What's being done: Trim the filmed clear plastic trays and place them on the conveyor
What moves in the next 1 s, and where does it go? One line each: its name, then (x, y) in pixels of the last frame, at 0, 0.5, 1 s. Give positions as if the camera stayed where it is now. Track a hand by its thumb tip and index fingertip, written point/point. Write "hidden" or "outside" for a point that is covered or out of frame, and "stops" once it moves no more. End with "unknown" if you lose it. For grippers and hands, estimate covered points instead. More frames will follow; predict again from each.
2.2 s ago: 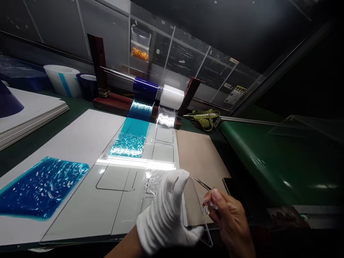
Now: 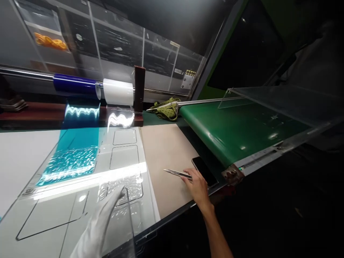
metal craft knife: (178, 173) (157, 198) (135, 238)
clear plastic tray: hidden (99, 246) (111, 256)
right hand: (182, 177)/(182, 174) (159, 197)/(154, 208) outside

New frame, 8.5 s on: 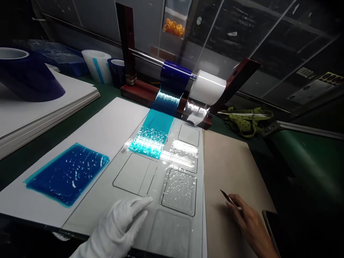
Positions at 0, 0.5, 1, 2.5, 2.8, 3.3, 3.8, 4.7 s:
metal craft knife: (230, 200) (185, 217) (244, 245) (220, 190) (181, 167) (169, 157) (135, 238) outside
blue protective film: (156, 125) (156, 125) (156, 125) (156, 125) (156, 125) (157, 128) (139, 150) (137, 168)
left hand: (141, 212)/(150, 197) (142, 220)/(153, 214) (141, 218)/(152, 213) (153, 164)/(156, 144) (154, 165)/(155, 137) (145, 141)/(157, 138) (104, 198)/(129, 191) outside/(111, 253)
right hand: (228, 203)/(226, 200) (180, 208)/(171, 214) (228, 226)/(222, 238) (206, 181)/(205, 183) (170, 159)/(173, 161) (164, 156)/(168, 159) (121, 219)/(130, 231) outside

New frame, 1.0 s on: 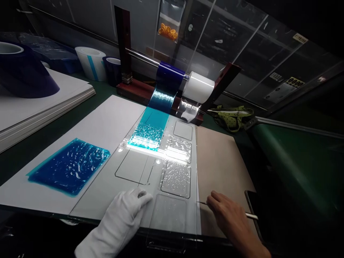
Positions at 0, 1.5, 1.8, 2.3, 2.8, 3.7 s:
metal craft knife: (228, 210) (210, 171) (177, 156) (168, 146) (146, 200) outside
blue protective film: (152, 123) (152, 123) (152, 123) (154, 124) (139, 143) (138, 159)
left hand: (144, 201)/(153, 197) (152, 155)/(155, 138) (152, 157)/(153, 132) (144, 136)/(155, 132) (114, 181)/(136, 173) (116, 252)/(121, 227)
right hand: (217, 201)/(213, 211) (199, 167)/(198, 170) (167, 151)/(169, 153) (163, 147)/(166, 151) (131, 194)/(137, 207) outside

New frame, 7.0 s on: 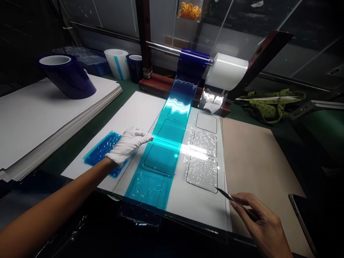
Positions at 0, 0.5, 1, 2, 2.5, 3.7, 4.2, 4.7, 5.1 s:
metal craft knife: (234, 201) (237, 203) (235, 199) (233, 192) (230, 165) (235, 186) (215, 183) (194, 181) (166, 172)
clear plastic tray: (202, 172) (202, 172) (202, 172) (199, 172) (198, 170) (161, 158) stops
blue protective film: (164, 143) (168, 133) stops
right hand: (233, 204)/(231, 201) (236, 205)/(234, 202) (233, 197)/(230, 199) (231, 192)/(228, 193) (217, 160)/(214, 162) (234, 189)/(233, 188) unknown

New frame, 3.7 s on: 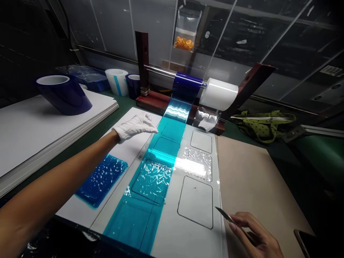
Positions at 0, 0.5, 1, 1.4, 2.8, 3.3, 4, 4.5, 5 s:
metal craft knife: (232, 221) (210, 219) (185, 216) (155, 202) hidden (192, 211) (169, 160) (197, 193) (181, 204)
clear plastic tray: (134, 224) (134, 224) (134, 224) (128, 225) (91, 175) (90, 178) stops
left hand: (157, 131)/(154, 131) (155, 124)/(155, 115) (122, 204)/(126, 189) (109, 214)/(103, 204) (60, 174)/(70, 172) (79, 171)/(73, 162) (140, 165)/(140, 160) (151, 194)/(143, 160) (143, 197)/(148, 173)

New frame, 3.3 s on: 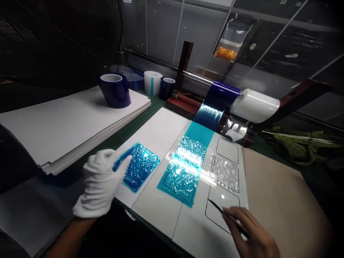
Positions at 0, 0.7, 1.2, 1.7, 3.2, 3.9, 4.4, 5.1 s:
metal craft knife: (227, 216) (200, 163) (229, 200) (216, 206) (243, 221) (222, 189) (221, 189) (223, 184)
clear plastic tray: (180, 182) (179, 182) (182, 181) (182, 185) (142, 166) (136, 164) stops
left hand: (133, 157)/(125, 148) (175, 162)/(172, 157) (186, 190)/(179, 158) (174, 192)/(180, 171) (158, 159)/(153, 151) (204, 179)/(200, 170) (214, 178)/(206, 174) (216, 168)/(210, 174)
right hand: (225, 217)/(223, 212) (192, 158)/(188, 163) (221, 190)/(215, 191) (208, 204)/(204, 200) (250, 229)/(243, 224) (231, 194)/(225, 199) (231, 195)/(224, 201) (231, 190)/(226, 196)

